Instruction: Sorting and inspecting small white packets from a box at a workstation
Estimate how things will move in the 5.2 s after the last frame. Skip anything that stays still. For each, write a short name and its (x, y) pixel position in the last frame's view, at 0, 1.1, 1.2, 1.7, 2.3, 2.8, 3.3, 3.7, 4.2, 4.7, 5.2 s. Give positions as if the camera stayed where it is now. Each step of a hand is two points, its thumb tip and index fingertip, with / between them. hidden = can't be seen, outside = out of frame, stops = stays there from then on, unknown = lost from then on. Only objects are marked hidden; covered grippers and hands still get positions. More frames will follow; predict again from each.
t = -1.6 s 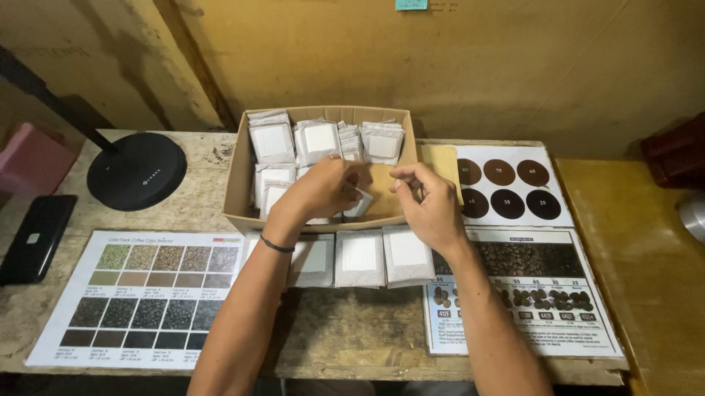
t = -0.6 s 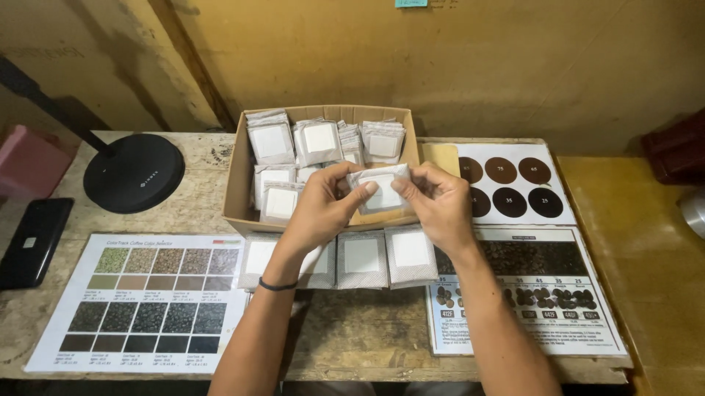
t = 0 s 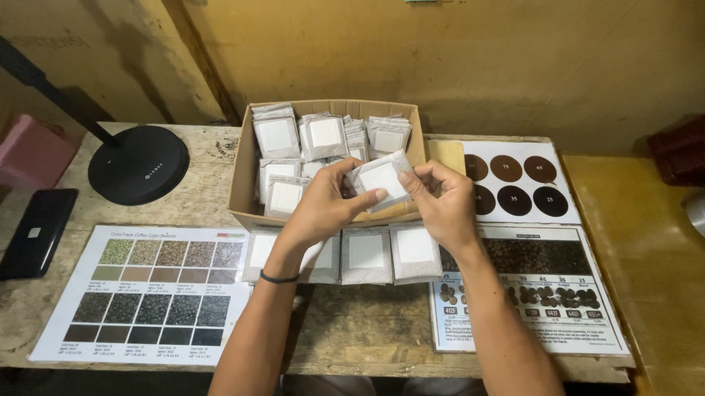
small white packet: (382, 181) (388, 179) (388, 176) (379, 185) (313, 249) (317, 259) stops
small white packet: hidden hidden hidden hidden (328, 199) (328, 199) (328, 199) (328, 199) (341, 191) (368, 171) (383, 177)
left hand: (383, 196)/(375, 181) (379, 194)/(374, 184) (379, 190)/(375, 181) (370, 166)/(368, 185) (302, 253)/(296, 241) (308, 259)/(300, 240) (326, 262)/(323, 255) (335, 194)/(334, 178) (334, 208)/(333, 169) (365, 172)/(356, 164) (371, 174)/(366, 181)
right hand: (396, 174)/(400, 184) (399, 174)/(406, 181) (390, 182)/(397, 182) (381, 194)/(387, 186) (373, 200)/(371, 201) (380, 192)/(378, 196) (369, 209)/(377, 217) (386, 187)/(380, 183) (389, 186)/(382, 180) (397, 179)/(398, 167) (402, 172)/(404, 182)

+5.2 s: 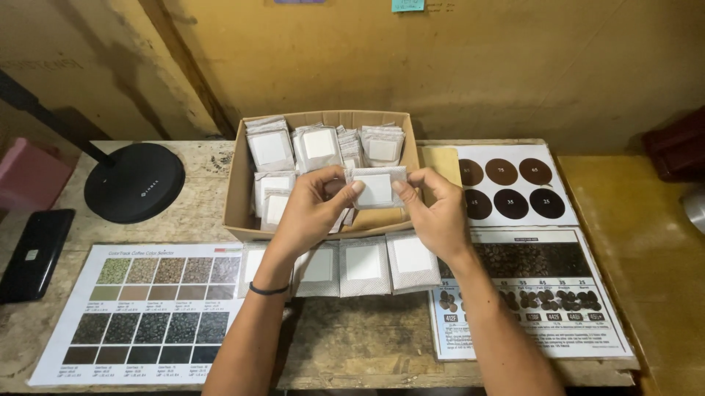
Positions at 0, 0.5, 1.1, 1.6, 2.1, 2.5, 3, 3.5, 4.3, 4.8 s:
small white packet: (377, 188) (382, 192) (380, 200) (330, 223) (314, 266) stops
small white packet: hidden hidden hidden hidden (309, 216) (309, 216) (309, 216) (336, 202) (366, 188) (370, 190)
left hand: (364, 186)/(360, 193) (371, 199)/(367, 196) (379, 189)/(371, 208) (313, 223)/(307, 235) (292, 270)/(281, 254) (299, 267)/(293, 264) (317, 278)/(308, 271) (328, 217)/(327, 182) (362, 176)/(360, 176) (378, 221)/(359, 174)
right hand: (395, 183)/(398, 192) (379, 197)/(390, 193) (376, 202)/(380, 197) (340, 240)/(335, 223) (345, 229)/(341, 229) (340, 237)/(340, 236) (345, 235)/(347, 236) (374, 205)/(372, 203) (381, 195)/(394, 163) (390, 186)/(391, 183)

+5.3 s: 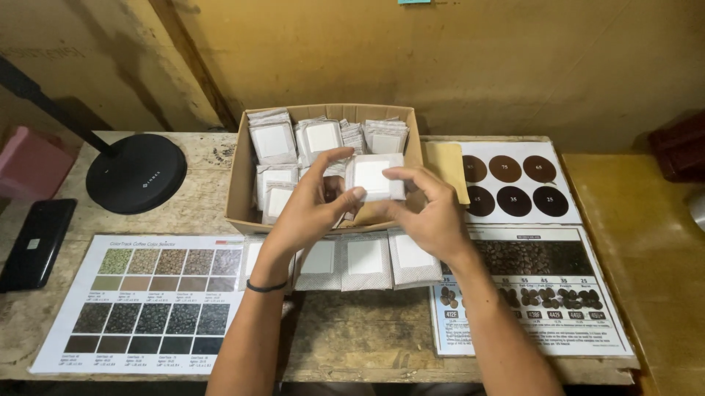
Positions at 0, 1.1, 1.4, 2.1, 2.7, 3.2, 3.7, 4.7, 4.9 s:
small white packet: (376, 177) (371, 193) (372, 188) (372, 193) (347, 213) (265, 262) (264, 260) (254, 259) (254, 259)
left hand: (362, 195)/(351, 157) (367, 186)/(361, 183) (369, 194)/(362, 177) (359, 174)/(363, 173) (336, 221)/(330, 227) (259, 265)/(247, 261) (266, 263)/(254, 249) (338, 207)/(322, 178) (334, 198)/(326, 174)
right hand: (371, 204)/(383, 176) (377, 194)/(394, 152) (382, 195)/(391, 184) (373, 202)/(391, 204) (358, 217)/(362, 217) (359, 208)/(361, 213) (355, 212)/(360, 216) (372, 203)/(372, 203) (374, 202)/(374, 203)

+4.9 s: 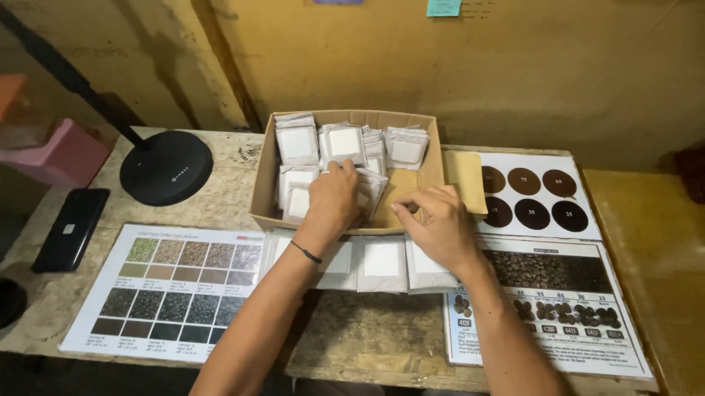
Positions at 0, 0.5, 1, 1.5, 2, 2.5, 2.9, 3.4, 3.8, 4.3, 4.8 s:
small white packet: (359, 196) (360, 195) (395, 185) (397, 182) (398, 190) (394, 188) (393, 193) (403, 193) (402, 195) (407, 188) (388, 206)
left hand: (353, 201)/(346, 178) (358, 207)/(349, 177) (390, 177)/(381, 185) (385, 189)/(376, 158) (389, 194)/(380, 190) (393, 199)/(389, 193) (388, 206)/(385, 192) (401, 222)/(396, 206) (402, 219)/(403, 208) (389, 212)/(389, 195) (373, 192)/(384, 179)
right hand: (395, 205)/(395, 207) (395, 205)/(395, 205) (406, 196)/(411, 182) (391, 207)/(403, 181) (412, 189)/(412, 185) (400, 198)/(409, 196) (409, 189)/(410, 189) (411, 185)/(412, 183) (402, 191)/(406, 186) (408, 191)/(420, 170) (400, 202)/(403, 174)

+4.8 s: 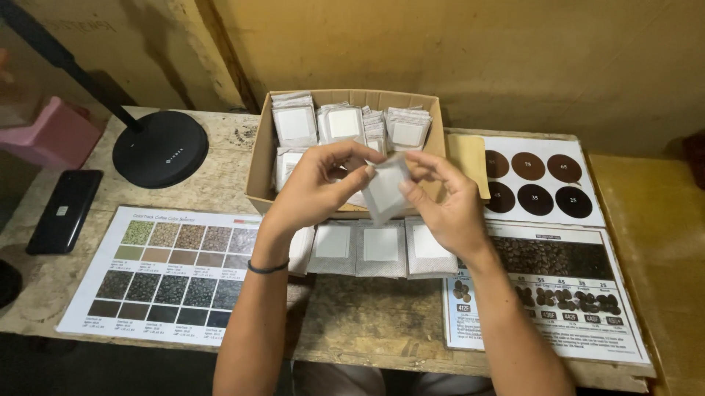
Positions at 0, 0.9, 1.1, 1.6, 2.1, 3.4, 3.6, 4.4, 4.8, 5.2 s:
small white packet: (388, 188) (333, 238) (336, 242) (336, 244) stops
small white packet: (299, 186) (299, 186) (299, 186) (299, 186) hidden (398, 167) (401, 169) (393, 181) stops
left hand: (372, 173)/(383, 160) (314, 248)/(297, 228) (318, 250)/(302, 228) (347, 267)/(344, 244) (321, 182)/(317, 169) (388, 158)/(381, 168) (388, 172)/(386, 173) (389, 193)/(386, 182) (388, 191)/(383, 175) (385, 177)/(383, 168)
right hand: (400, 184)/(404, 155) (377, 200)/(381, 187) (376, 200)/(377, 191) (383, 191)/(384, 189) (382, 190)/(385, 198) (408, 173)/(415, 155) (417, 165)/(419, 160) (409, 168)/(408, 170) (409, 167)/(410, 181) (406, 185)/(416, 169)

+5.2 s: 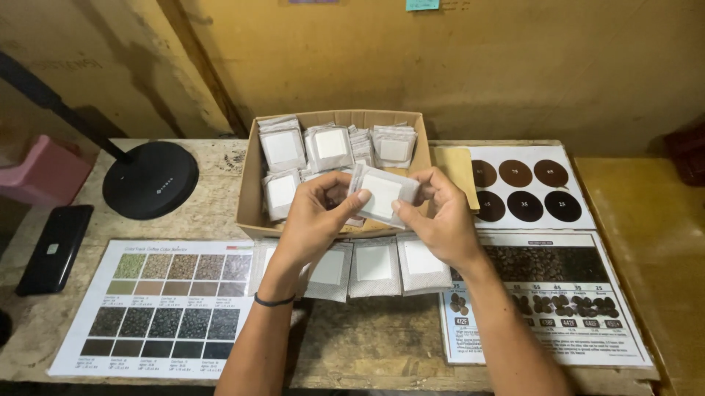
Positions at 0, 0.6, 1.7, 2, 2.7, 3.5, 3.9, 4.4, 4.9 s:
small white packet: (383, 196) (396, 202) (373, 193) (369, 191) (368, 190) (259, 219) (215, 264) (204, 278) (353, 274)
left hand: (372, 197)/(370, 188) (379, 198)/(377, 194) (367, 185)/(373, 181) (375, 200)/(373, 178) (362, 198)/(352, 180) (251, 222)/(248, 218) (198, 268)/(184, 259) (188, 277)/(181, 269) (337, 263)/(334, 256)
right hand: (394, 204)/(403, 188) (393, 200)/(396, 203) (390, 193)/(380, 186) (412, 195)/(390, 190) (394, 203)/(376, 196) (380, 202)/(382, 201) (375, 204)/(376, 204) (373, 208)/(376, 205) (384, 222)/(379, 222)

